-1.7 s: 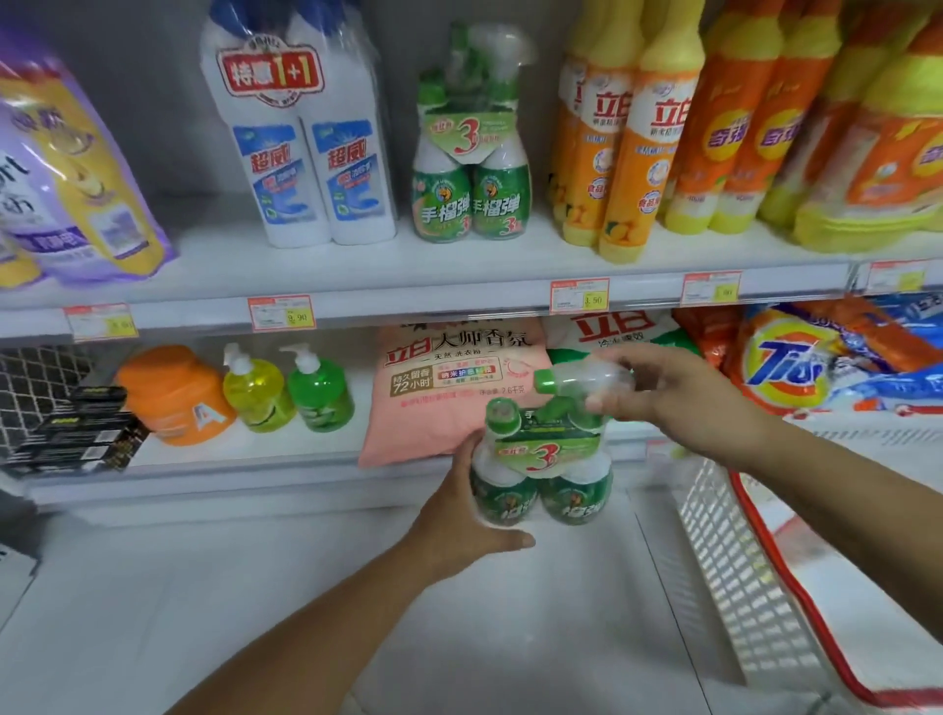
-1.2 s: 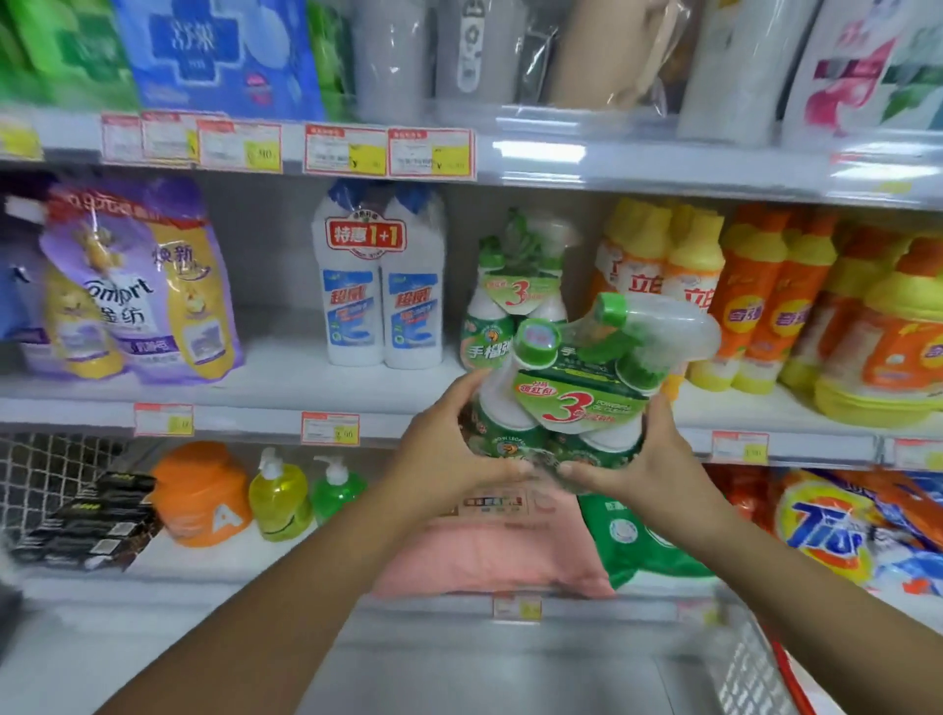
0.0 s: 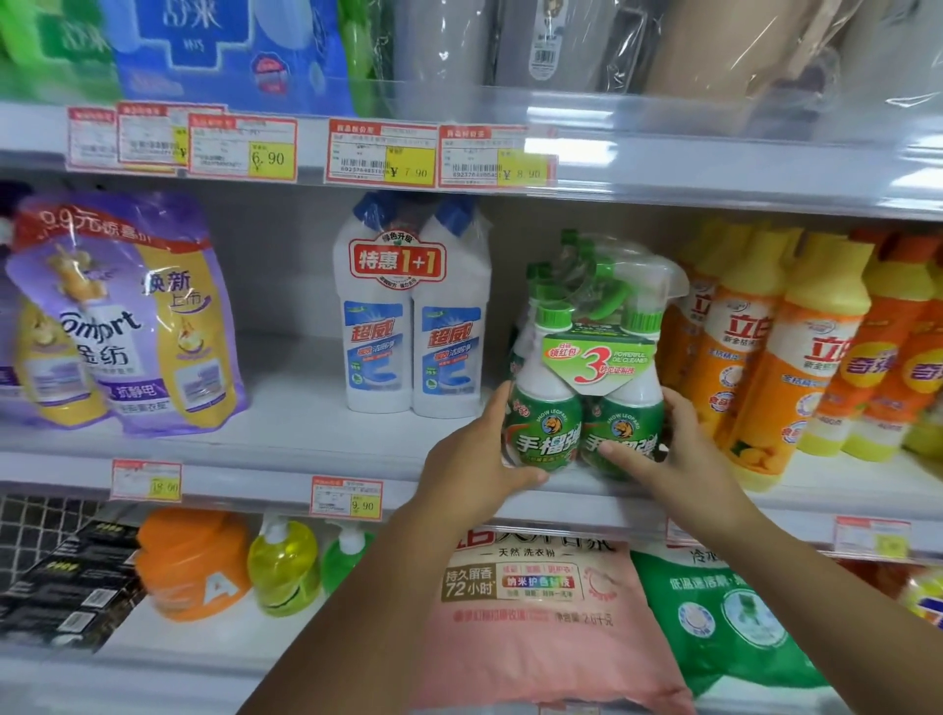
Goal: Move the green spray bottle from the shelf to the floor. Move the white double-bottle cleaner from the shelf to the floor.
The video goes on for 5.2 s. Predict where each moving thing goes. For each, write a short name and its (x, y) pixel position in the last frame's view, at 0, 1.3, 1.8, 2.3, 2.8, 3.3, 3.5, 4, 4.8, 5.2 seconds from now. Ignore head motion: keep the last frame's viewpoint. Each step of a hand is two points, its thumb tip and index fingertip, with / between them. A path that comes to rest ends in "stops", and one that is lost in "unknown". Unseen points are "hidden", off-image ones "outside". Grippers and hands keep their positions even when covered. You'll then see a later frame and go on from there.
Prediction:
white double-bottle cleaner pack: (413, 305) (379, 324) (430, 458) outside outside outside outside outside outside outside
left hand: (549, 473)/(508, 374) (369, 447)/(330, 377) (389, 644)/(408, 547) outside outside outside outside outside outside (440, 597)/(451, 545)
right hand: (600, 446)/(642, 386) (398, 363)/(438, 322) (500, 515)/(510, 404) outside outside outside outside outside outside (522, 623)/(520, 603)

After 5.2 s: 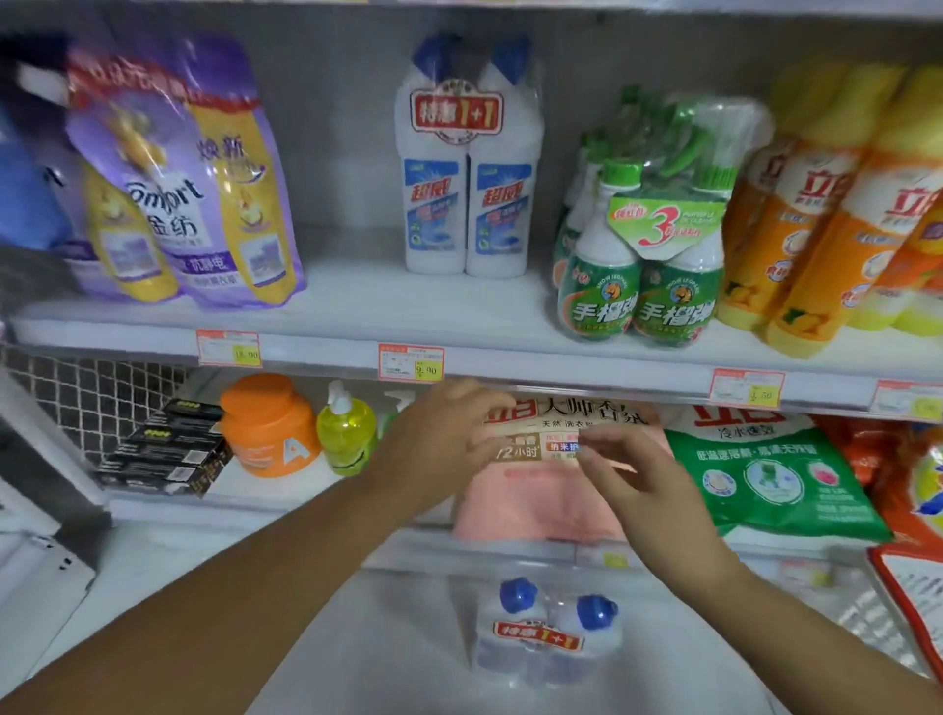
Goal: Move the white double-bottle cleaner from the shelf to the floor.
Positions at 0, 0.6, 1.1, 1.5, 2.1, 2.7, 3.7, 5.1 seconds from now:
white double-bottle cleaner pack: (467, 159) (467, 159) (458, 172) (454, 197) (755, 280) (914, 648) (923, 666) outside
left hand: (503, 438)/(510, 398) (422, 358)/(392, 309) (420, 359)/(391, 309) (397, 302)/(341, 246) (582, 468)/(569, 390) outside/(612, 555) (658, 693)/(626, 505) outside/(533, 645)
right hand: (579, 454)/(577, 438) (473, 217)/(544, 173) (458, 217)/(488, 196) (486, 268)/(500, 228) (781, 408)/(848, 294) outside outside outside/(727, 695)

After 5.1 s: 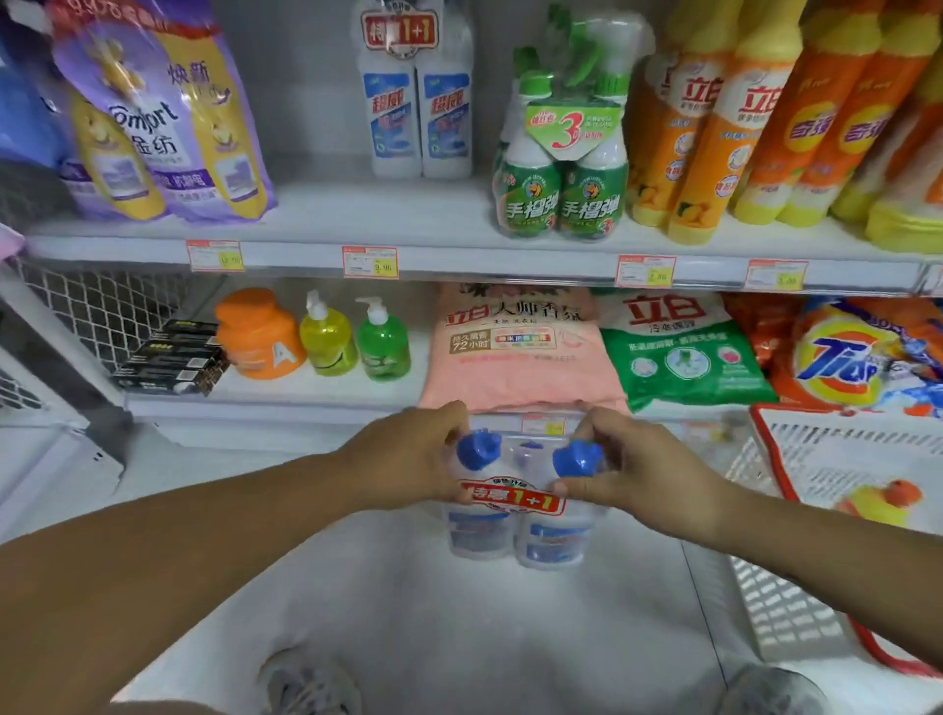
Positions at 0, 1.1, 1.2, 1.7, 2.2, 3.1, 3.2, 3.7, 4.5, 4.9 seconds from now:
white double-bottle cleaner pack: (523, 498) (478, 524) stops
white double-bottle cleaner pack: (414, 81) (414, 81) (414, 81) (414, 81) (421, 81) (355, 94) (345, 79) (495, 246) (571, 351) (550, 344)
left hand: (479, 493)/(458, 447) (438, 374)/(442, 343) (424, 309)/(420, 270) (383, 245)/(355, 205) (377, 241)/(363, 219) (365, 217)/(306, 171) (361, 208)/(329, 173) (471, 386)/(450, 339) (480, 445)/(479, 321) (449, 445)/(472, 357)
right hand: (550, 489)/(583, 460) (510, 426)/(509, 425) (494, 359)/(490, 351) (420, 148)/(437, 131) (426, 130)/(457, 125) (403, 182)/(417, 143) (402, 181)/(413, 137) (562, 186)/(598, 97) (687, 314)/(649, 259) (676, 328)/(630, 258)

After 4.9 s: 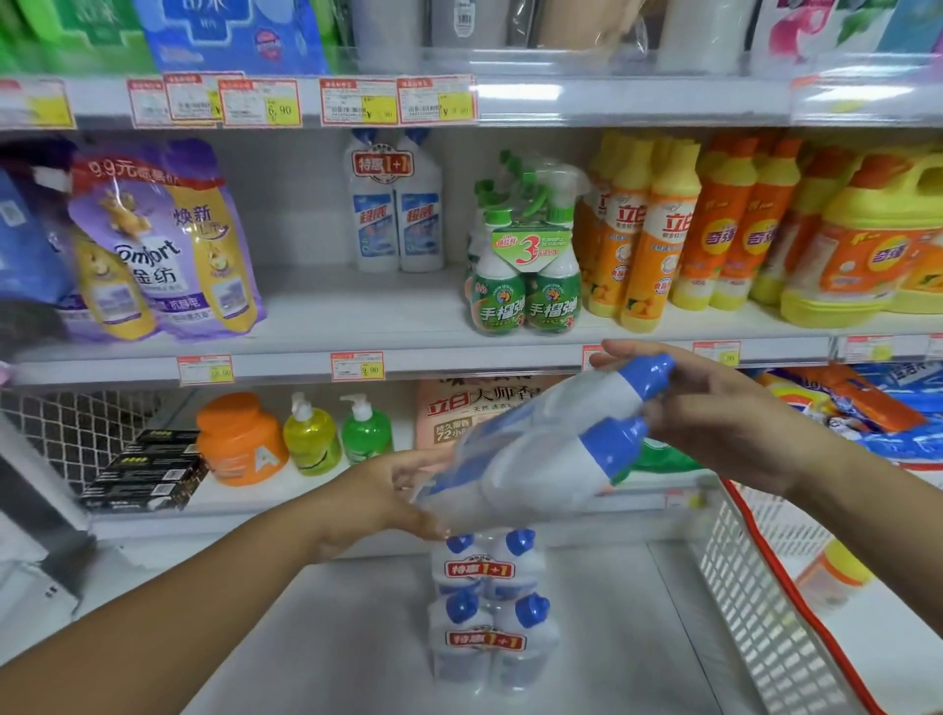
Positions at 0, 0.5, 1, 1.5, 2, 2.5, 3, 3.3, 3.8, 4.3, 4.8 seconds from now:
white double-bottle cleaner pack: (542, 450) (516, 509) (493, 681) (501, 689) (497, 660) stops
white double-bottle cleaner pack: (393, 200) (393, 200) (393, 200) (393, 200) (393, 200) (393, 200) (395, 199) (376, 208) (364, 238) (521, 329) (508, 435)
left hand: (450, 544)/(464, 452) (473, 494)/(464, 424) (452, 698)/(453, 653) (464, 714)/(465, 673) (424, 419)/(424, 392) (354, 330)/(344, 315) (353, 330)/(346, 328) (355, 331)/(346, 329) (340, 312)/(303, 276) (455, 436)/(434, 393) (428, 512)/(424, 428)
right hand: (644, 428)/(597, 362) (580, 430)/(584, 412) (535, 686)/(540, 639) (545, 706)/(547, 671) (490, 458)/(482, 452) (391, 255)/(408, 233) (387, 240)/(428, 228) (379, 254)/(403, 241) (378, 297)/(389, 264) (535, 382)/(570, 318) (608, 386)/(595, 360)

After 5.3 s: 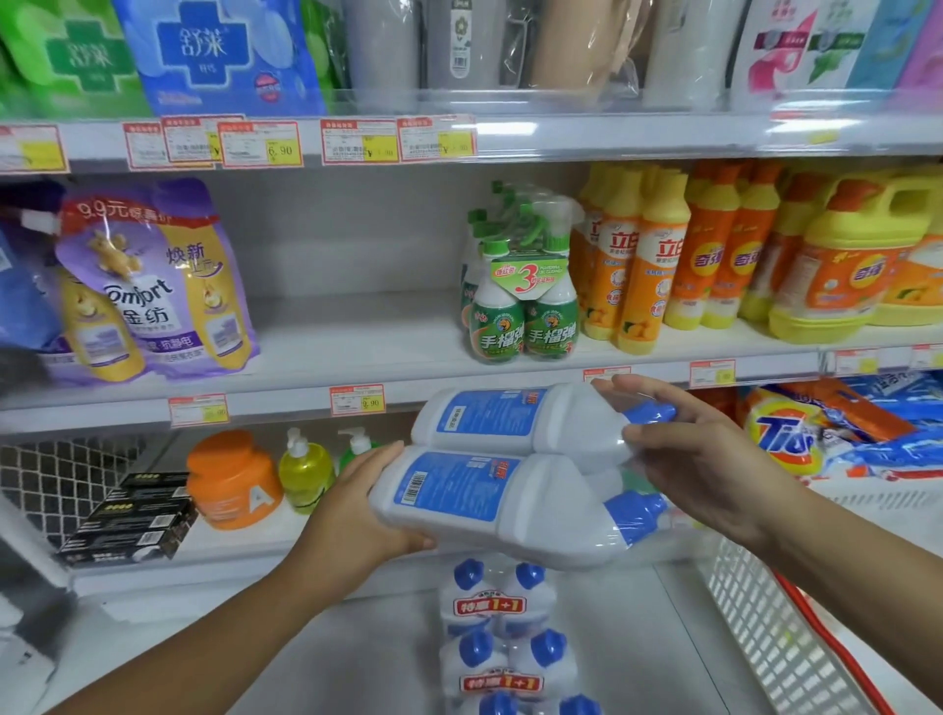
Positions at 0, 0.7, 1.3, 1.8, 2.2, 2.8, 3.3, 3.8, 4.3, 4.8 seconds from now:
white double-bottle cleaner pack: (528, 706) (528, 706) (528, 706) (528, 706) (528, 706) (528, 706) (528, 706) (528, 706) outside (539, 673)
white double-bottle cleaner pack: (523, 469) (498, 403) (390, 256) (378, 271) (375, 265) (379, 241) (383, 235) (374, 243) stops
left hand: (448, 543)/(427, 455) (413, 494)/(417, 456) (346, 359)/(329, 329) (347, 342)/(328, 336) (356, 369)/(307, 321) (353, 369)/(326, 341) (350, 368)/(327, 346) (438, 587)/(430, 521) outside/(489, 685) (504, 695)/(493, 620)
right hand: (624, 437)/(605, 388) (569, 364)/(570, 327) (401, 315)/(412, 263) (391, 310)/(409, 266) (394, 331)/(420, 285) (395, 296)/(415, 253) (401, 295)/(420, 255) (484, 441)/(475, 417) outside/(556, 702) (571, 592)/(567, 569)

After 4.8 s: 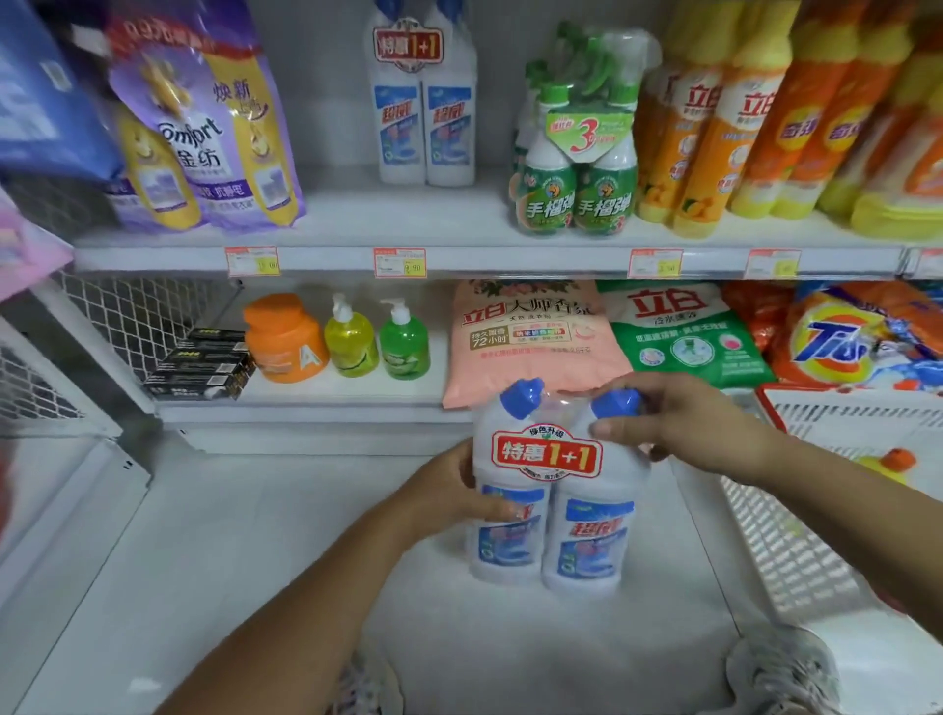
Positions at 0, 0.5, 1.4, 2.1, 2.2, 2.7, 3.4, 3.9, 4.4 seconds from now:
white double-bottle cleaner pack: (519, 502) (519, 502) (519, 502) (519, 502) (519, 502) (519, 502) (521, 510) (482, 305) (397, 124)
white double-bottle cleaner pack: (556, 484) (458, 191) (408, 109) (415, 100) stops
left hand: (521, 510)/(516, 457) (424, 236)/(405, 180) (378, 242)/(360, 220) (376, 242)/(361, 220) (376, 241)/(360, 221) (431, 363)/(424, 324) (494, 530)/(471, 479) (453, 367)/(436, 328) (370, 228)/(338, 187)
right hand: (592, 431)/(591, 414) (482, 259)/(498, 219) (428, 183)/(459, 127) (432, 159)/(457, 120) (433, 158)/(458, 123) (509, 289)/(516, 257) (532, 485)/(543, 471) (515, 376)/(531, 288) (419, 171)/(437, 125)

